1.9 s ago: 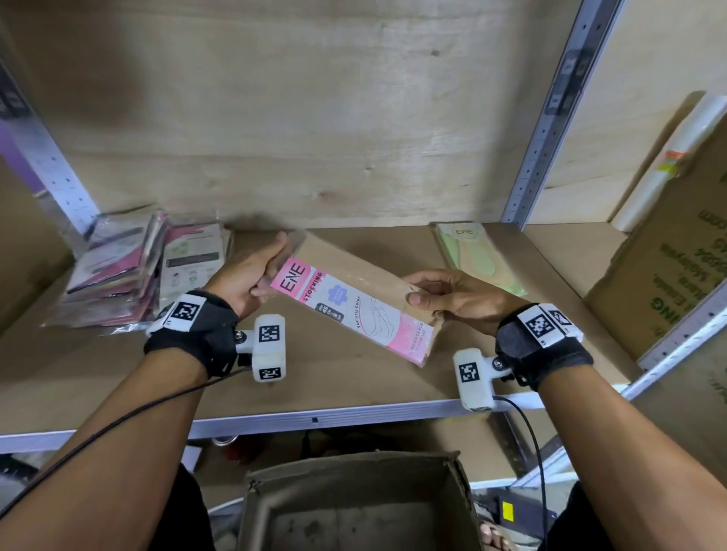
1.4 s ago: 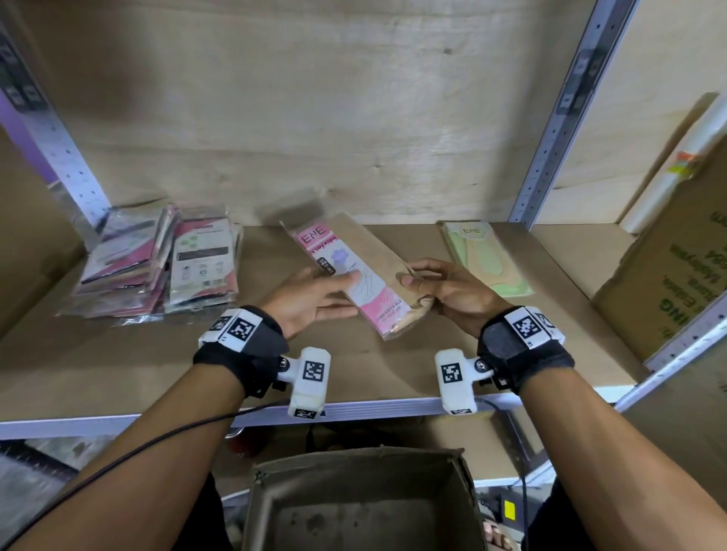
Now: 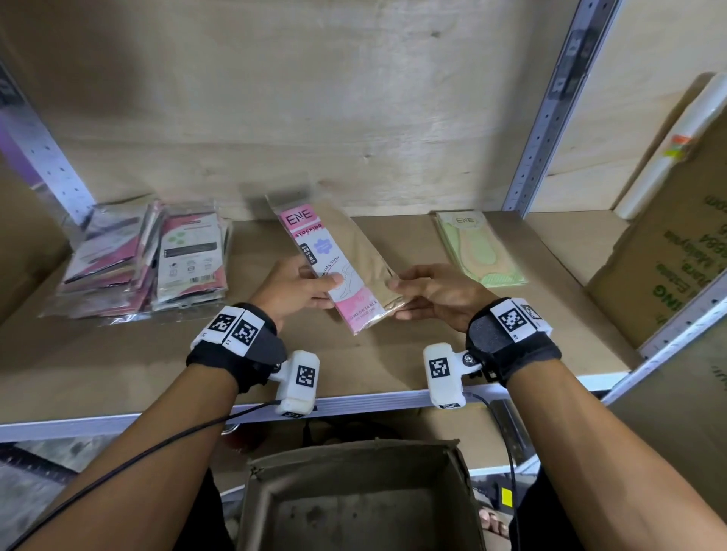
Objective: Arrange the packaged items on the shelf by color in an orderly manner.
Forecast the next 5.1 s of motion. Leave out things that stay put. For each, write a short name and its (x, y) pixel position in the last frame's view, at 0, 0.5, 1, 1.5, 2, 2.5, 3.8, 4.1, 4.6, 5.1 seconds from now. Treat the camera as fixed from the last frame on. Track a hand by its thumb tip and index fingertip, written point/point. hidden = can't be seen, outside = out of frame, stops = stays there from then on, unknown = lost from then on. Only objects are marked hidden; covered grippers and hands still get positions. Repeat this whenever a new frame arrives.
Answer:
beige stocking packet with pink label: (338, 261) (359, 259) (390, 249) (409, 256) (407, 253) (409, 253) (396, 247) stops
black stocking packet with pink label: (190, 255) (190, 255) (190, 255) (190, 255) (190, 255) (190, 255) (190, 255) (185, 255) (234, 269) (295, 253)
left hand: (340, 276)/(337, 266) (374, 302)/(373, 293) (392, 293)/(389, 283) (410, 293)/(388, 281) (409, 292)/(385, 278) (406, 292)/(388, 280) (188, 249)/(185, 253) (152, 247)/(150, 254) (189, 240)/(182, 250) (256, 234)/(257, 239)
right hand: (387, 281)/(392, 286) (396, 287)/(405, 284) (414, 285)/(426, 283) (436, 288)/(449, 275) (434, 286)/(443, 270) (424, 285)/(439, 273) (268, 260)/(271, 266) (195, 274)/(216, 281) (261, 278)/(266, 265) (335, 291)/(329, 272)

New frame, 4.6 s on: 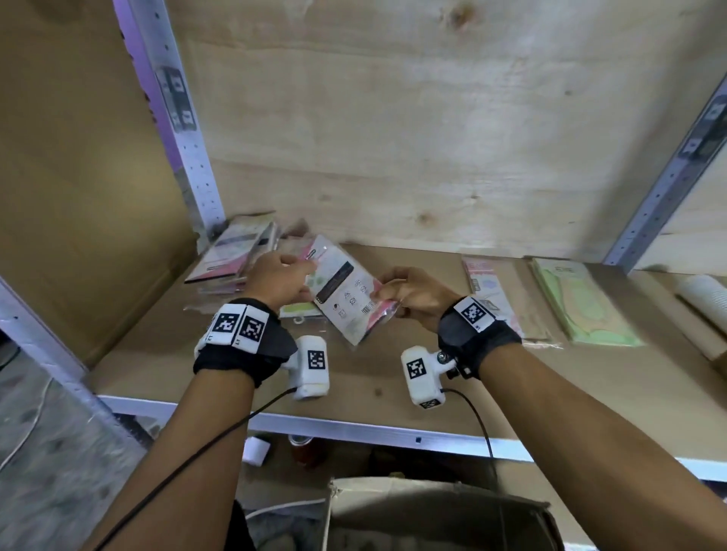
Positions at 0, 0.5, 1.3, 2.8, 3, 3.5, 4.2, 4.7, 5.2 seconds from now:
black stocking packet with pink label: (344, 289) (409, 282) (445, 320) (451, 279) (443, 285) (437, 297) (441, 294) (442, 294) (430, 303)
left hand: (317, 259)/(307, 266) (376, 260)/(375, 264) (381, 258)/(376, 265) (436, 323)/(428, 315) (426, 325)/(420, 317) (416, 330)/(406, 318) (414, 327)/(400, 308) (411, 313)/(395, 299) (311, 261)/(308, 257)
right hand: (373, 301)/(379, 290) (452, 326)/(448, 306) (499, 325)/(487, 318) (467, 309)/(472, 301) (455, 312)/(468, 310) (448, 325)/(461, 318) (453, 320)/(462, 317) (454, 318)/(459, 309) (391, 290)/(389, 291)

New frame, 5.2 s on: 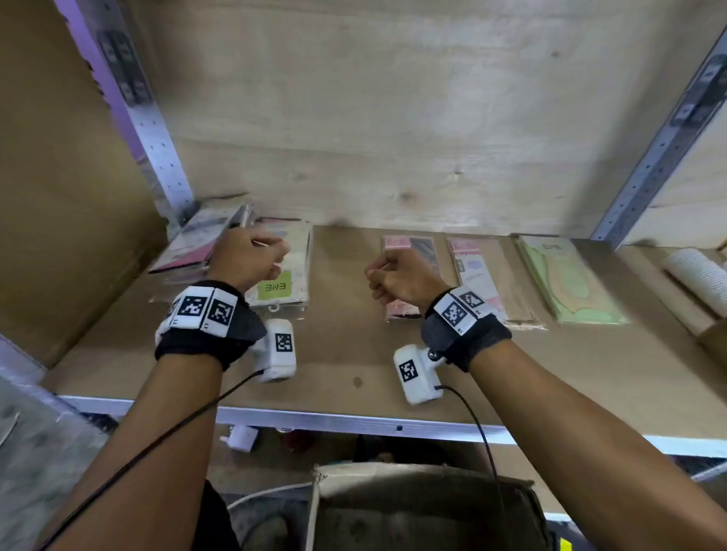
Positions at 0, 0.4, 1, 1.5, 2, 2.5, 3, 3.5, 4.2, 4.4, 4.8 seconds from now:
green ENE foot sock packet: (282, 262) (274, 262) (319, 257) (410, 223) (445, 264) (455, 316) (508, 278) (553, 259) (577, 272) stops
left hand: (285, 246)/(283, 242) (235, 245)/(234, 248) (281, 286)/(292, 249) (382, 234)/(375, 254) (428, 254)/(423, 253) (410, 241)/(402, 252) (481, 250)/(463, 263) (533, 296)/(516, 284) (561, 292)/(543, 283) (563, 294)/(541, 282) (567, 296)/(545, 286)
right hand: (372, 274)/(370, 276) (274, 284)/(296, 279) (347, 248)/(346, 246) (465, 210)/(456, 223) (467, 280)/(465, 279) (489, 320)/(488, 315) (538, 293)/(534, 292) (576, 290)/(576, 271) (617, 304)/(603, 292) (615, 307)/(605, 298) (613, 307)/(608, 297)

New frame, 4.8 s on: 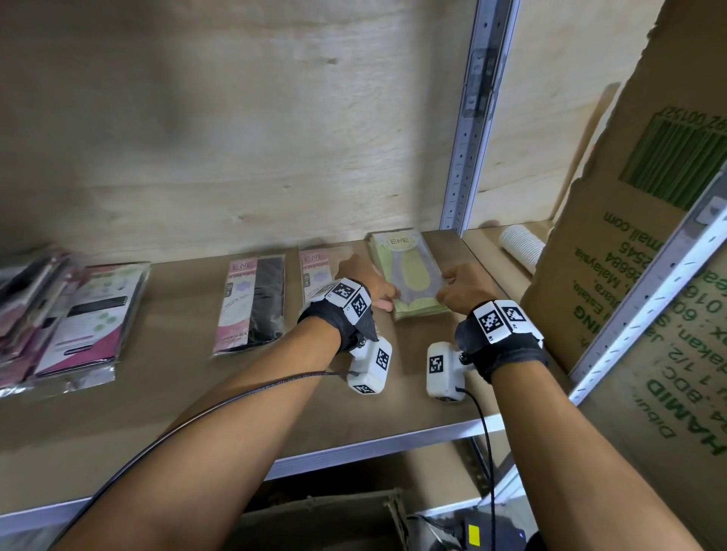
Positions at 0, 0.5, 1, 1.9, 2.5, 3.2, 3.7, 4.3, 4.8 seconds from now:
black stocking packet with pink label: (93, 319) (93, 319) (93, 319) (101, 327) (153, 299) (218, 293) (220, 349) (207, 362) (205, 359)
left hand: (400, 293)/(386, 286) (289, 285)/(284, 282) (26, 285)/(39, 290) outside/(3, 333) (118, 318)/(118, 305) (219, 303)/(223, 303) (160, 272)/(166, 283) (144, 272)/(138, 311) (157, 280)/(164, 318)
right hand: (446, 295)/(445, 285) (384, 278)/(375, 276) (184, 323)/(181, 326) (132, 335)/(142, 329) (186, 272)/(178, 275) (250, 320)/(242, 314) (272, 342)/(253, 340) (272, 351)/(251, 339) (276, 347)/(253, 334)

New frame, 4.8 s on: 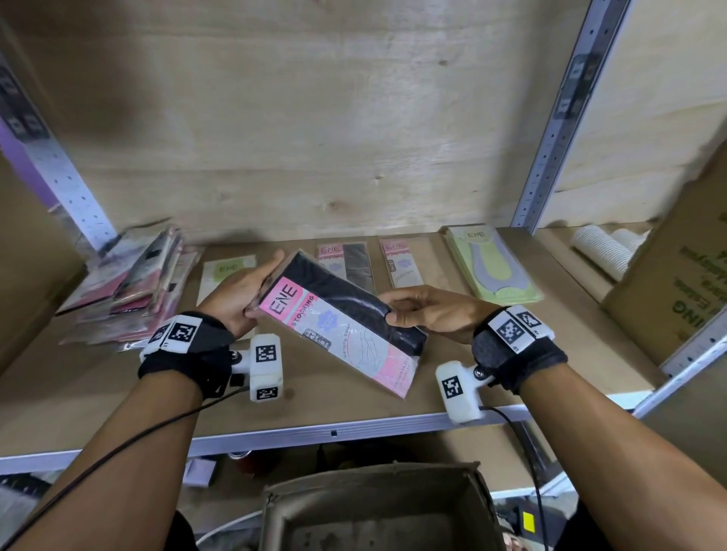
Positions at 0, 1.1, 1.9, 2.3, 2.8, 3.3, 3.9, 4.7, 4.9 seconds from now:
black stocking packet with pink label: (343, 323) (340, 265) (341, 278) (342, 278) (359, 289) stops
green ENE foot sock packet: (225, 284) (225, 284) (225, 284) (225, 284) (225, 284) (204, 304) (191, 252) (339, 285) (343, 298)
left hand: (284, 254)/(289, 288) (328, 299)/(323, 288) (329, 310)/(324, 298) (328, 310)/(326, 299) (217, 282)/(215, 286) (199, 308)/(197, 320) (175, 213)/(209, 253) (285, 251)/(289, 255) (290, 248)/(291, 264)
right hand: (387, 320)/(366, 307) (362, 283)/(373, 264) (369, 295)/(373, 282) (369, 294)/(374, 282) (301, 280)/(292, 275) (248, 301)/(253, 288) (256, 269)/(247, 254) (373, 287)/(370, 275) (378, 298)/(370, 282)

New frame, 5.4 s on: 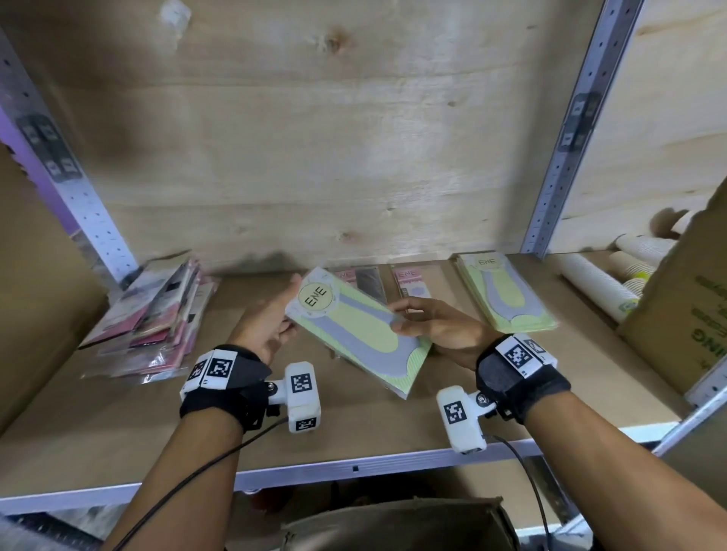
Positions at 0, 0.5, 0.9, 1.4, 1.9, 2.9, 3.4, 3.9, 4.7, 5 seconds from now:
green ENE foot sock packet: (360, 331) (365, 297) (414, 276) (495, 269) (505, 285) stops
pink and white stocking packet: (134, 300) (134, 300) (134, 300) (134, 300) (134, 300) (134, 300) (134, 300) (134, 300) (164, 295) (221, 302)
left hand: (301, 277)/(311, 294) (350, 319)/(347, 312) (399, 299)/(389, 292) (490, 294)/(478, 290) (506, 303)/(486, 297) (498, 293)/(475, 291) (322, 282)/(324, 281) (118, 291)/(113, 284) (136, 322)/(138, 319) (153, 314)/(158, 302)
right hand: (393, 328)/(386, 314) (391, 314)/(395, 301) (437, 293)/(443, 283) (530, 289)/(535, 277) (545, 303)/(545, 303) (537, 302)/(541, 301) (418, 296)/(415, 295) (230, 310)/(222, 309) (181, 318)/(200, 302) (240, 316)/(242, 310)

